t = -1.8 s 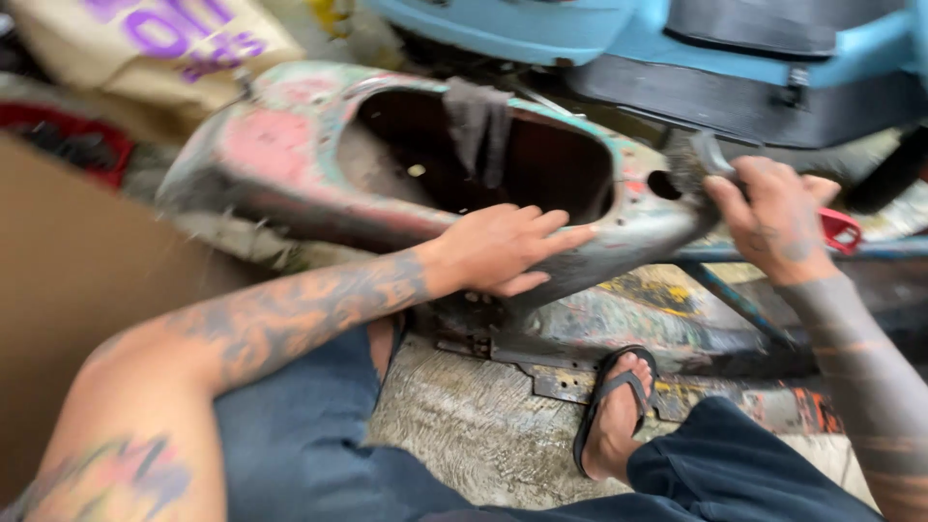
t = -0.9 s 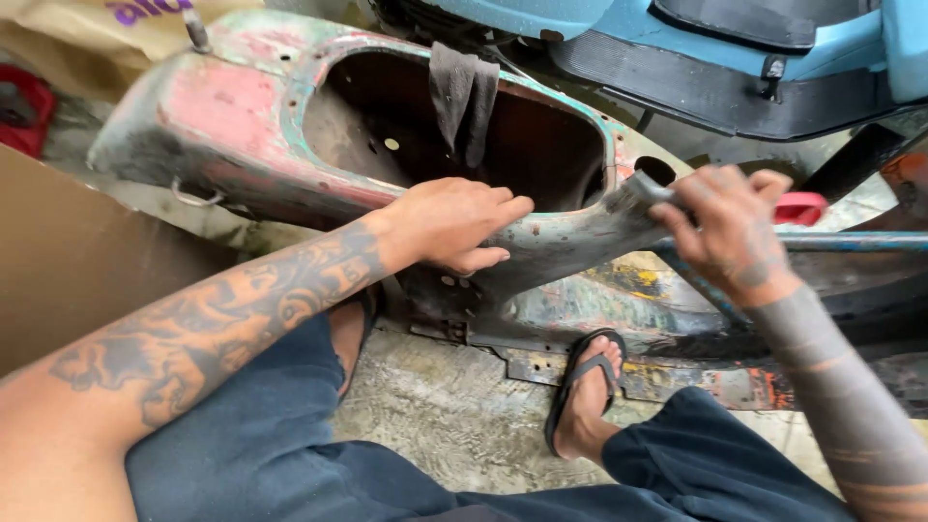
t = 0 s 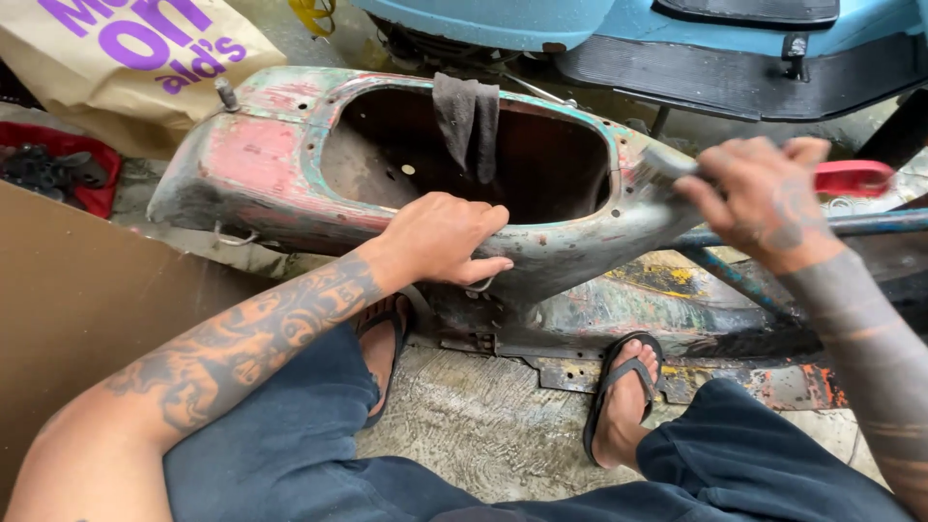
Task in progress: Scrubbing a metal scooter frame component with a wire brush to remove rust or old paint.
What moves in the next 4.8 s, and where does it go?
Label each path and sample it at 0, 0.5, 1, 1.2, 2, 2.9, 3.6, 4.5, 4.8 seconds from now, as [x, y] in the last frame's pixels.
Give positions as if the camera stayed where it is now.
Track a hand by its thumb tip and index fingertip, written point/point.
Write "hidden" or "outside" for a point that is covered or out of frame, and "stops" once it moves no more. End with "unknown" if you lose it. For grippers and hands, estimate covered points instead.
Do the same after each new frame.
wire brush with red handle: [761, 174] [738, 194] [778, 171] [784, 165] [769, 167] [792, 156] [751, 153] [758, 151] [749, 143]
right hand: [678, 183]/[704, 187] [674, 194]/[698, 191] [693, 175]/[718, 176] [698, 172]/[723, 172] [693, 172]/[709, 178] [701, 158]/[728, 156] [674, 161]/[698, 157] [687, 153]/[709, 156] [669, 145]/[688, 145]

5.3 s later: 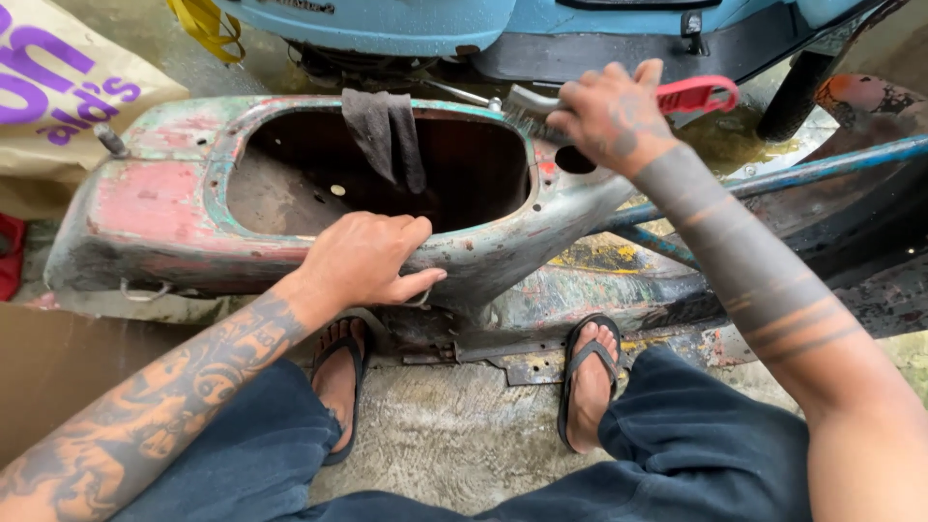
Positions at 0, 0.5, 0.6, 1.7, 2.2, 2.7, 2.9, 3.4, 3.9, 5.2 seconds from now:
wire brush with red handle: [621, 103] [601, 113] [589, 116] [601, 118] [601, 113] [602, 127] [591, 142] [588, 156] [598, 154] [593, 137]
right hand: [547, 123]/[570, 118] [529, 126]/[554, 131] [525, 125]/[549, 131] [536, 133]/[559, 135] [534, 127]/[561, 128] [532, 150]/[559, 142] [533, 164]/[556, 151] [527, 179]/[557, 165] [538, 170]/[567, 160] [528, 163]/[555, 154]

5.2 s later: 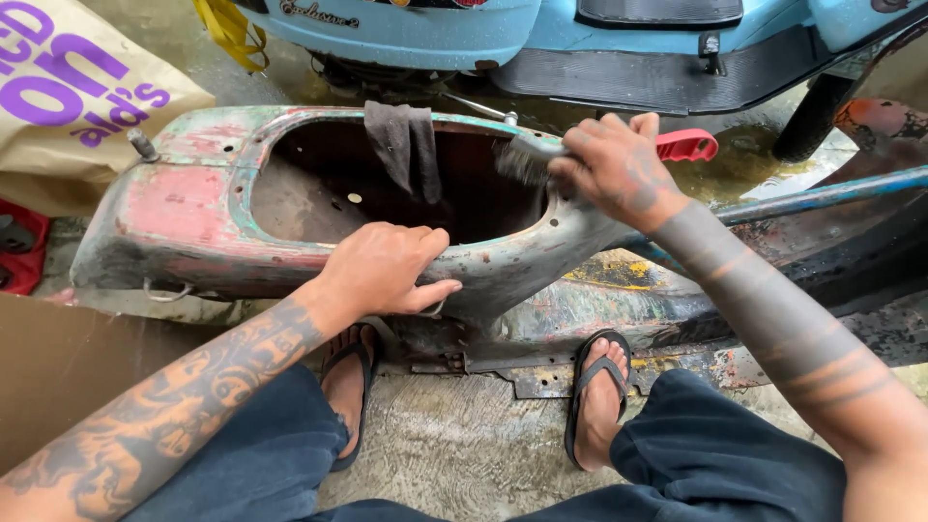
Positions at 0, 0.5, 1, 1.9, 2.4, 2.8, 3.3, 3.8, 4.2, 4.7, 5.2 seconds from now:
wire brush with red handle: [609, 149] [617, 148] [616, 164] [628, 163] [622, 183] [659, 175] [668, 185] [678, 192] [691, 174] [670, 193] [726, 172]
right hand: [544, 174]/[570, 165] [546, 175]/[572, 164] [550, 186]/[579, 175] [557, 187]/[586, 174] [548, 209]/[576, 195] [576, 199]/[606, 191] [595, 205]/[625, 199] [607, 198]/[632, 197] [613, 185]/[645, 183] [613, 193]/[642, 191] [635, 178]/[669, 177]

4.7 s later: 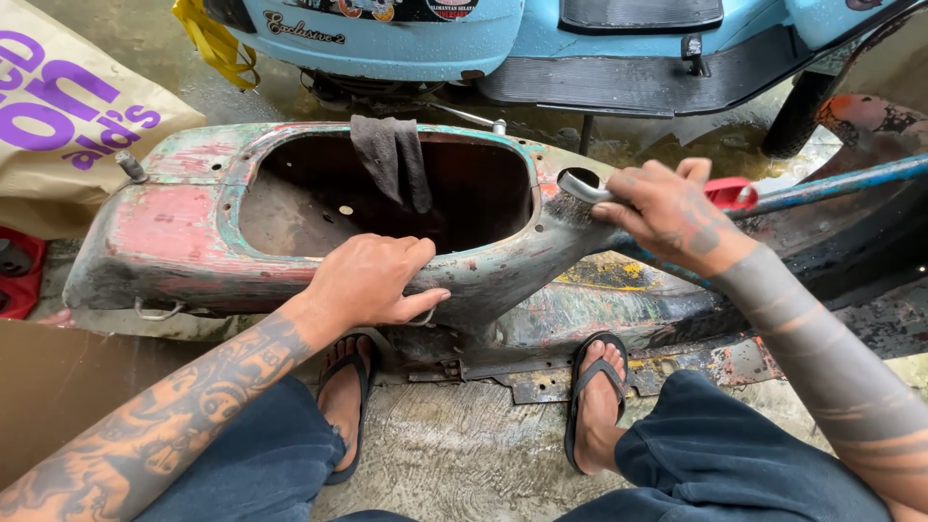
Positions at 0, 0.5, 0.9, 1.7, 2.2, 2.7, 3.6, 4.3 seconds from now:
wire brush with red handle: [657, 194] [710, 172] [658, 188] [651, 182] [597, 230] [551, 261] [498, 349] [494, 353]
left hand: [443, 295]/[410, 268] [441, 294]/[408, 268] [443, 296]/[410, 268] [443, 296]/[410, 268] [437, 297]/[409, 268] [410, 258]/[381, 278] [406, 256]/[388, 271] [419, 252]/[390, 276]
right hand: [600, 197]/[629, 193] [622, 181]/[655, 179] [593, 198]/[623, 192] [565, 203]/[595, 194] [535, 242]/[564, 230] [521, 252]/[556, 259] [498, 333]/[510, 354] [495, 329]/[506, 346]

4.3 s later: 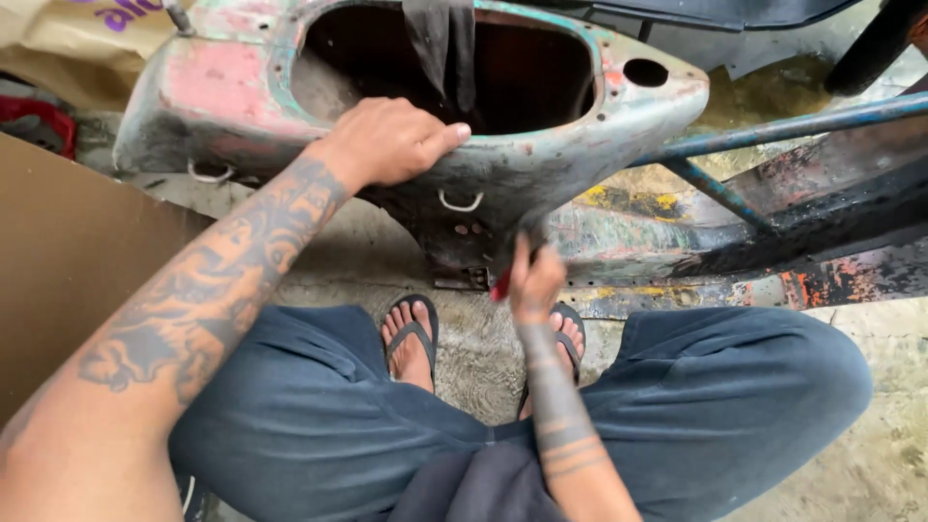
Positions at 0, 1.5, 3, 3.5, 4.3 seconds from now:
wire brush with red handle: [519, 258] [690, 241] [546, 246] [505, 267] [512, 264]
left hand: [465, 127]/[428, 158] [563, 320]/[547, 318] [433, 118]/[404, 151] [437, 117]/[408, 147] [439, 119]/[407, 156]
right hand: [523, 233]/[531, 254] [704, 248]/[657, 246] [544, 262]/[507, 282] [509, 291]/[493, 314] [516, 287]/[502, 324]

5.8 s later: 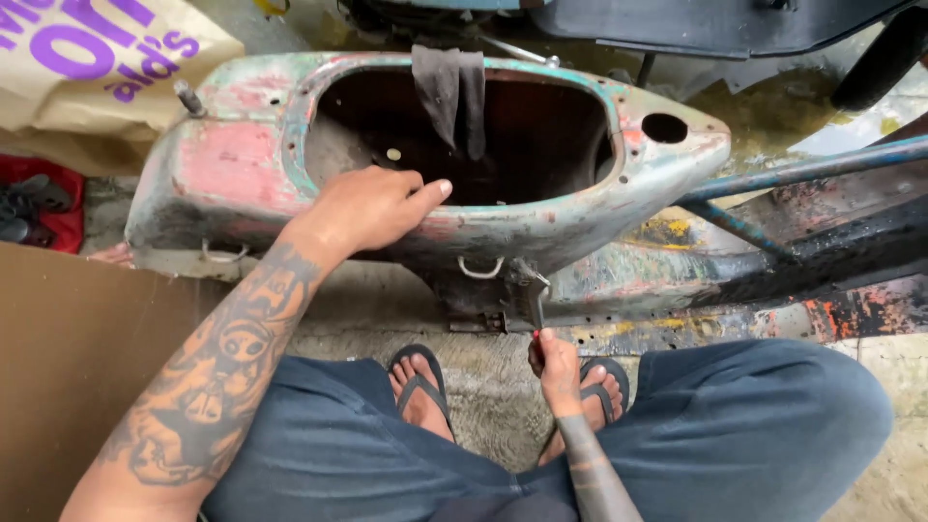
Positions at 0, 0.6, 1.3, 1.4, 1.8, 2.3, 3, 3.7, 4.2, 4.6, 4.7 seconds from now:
wire brush with red handle: [535, 307] [537, 302] [537, 304] [536, 296] [524, 300] [517, 308] [562, 303] [572, 299] [586, 264] [595, 255] [635, 253]
right hand: [546, 327]/[537, 371] [548, 330]/[549, 366] [542, 328]/[535, 360] [543, 320]/[535, 357] [531, 329]/[523, 363] [528, 327]/[515, 367] [567, 324]/[529, 344] [578, 321]/[541, 346] [589, 291]/[556, 320] [609, 279]/[577, 309] [631, 271]/[594, 302]

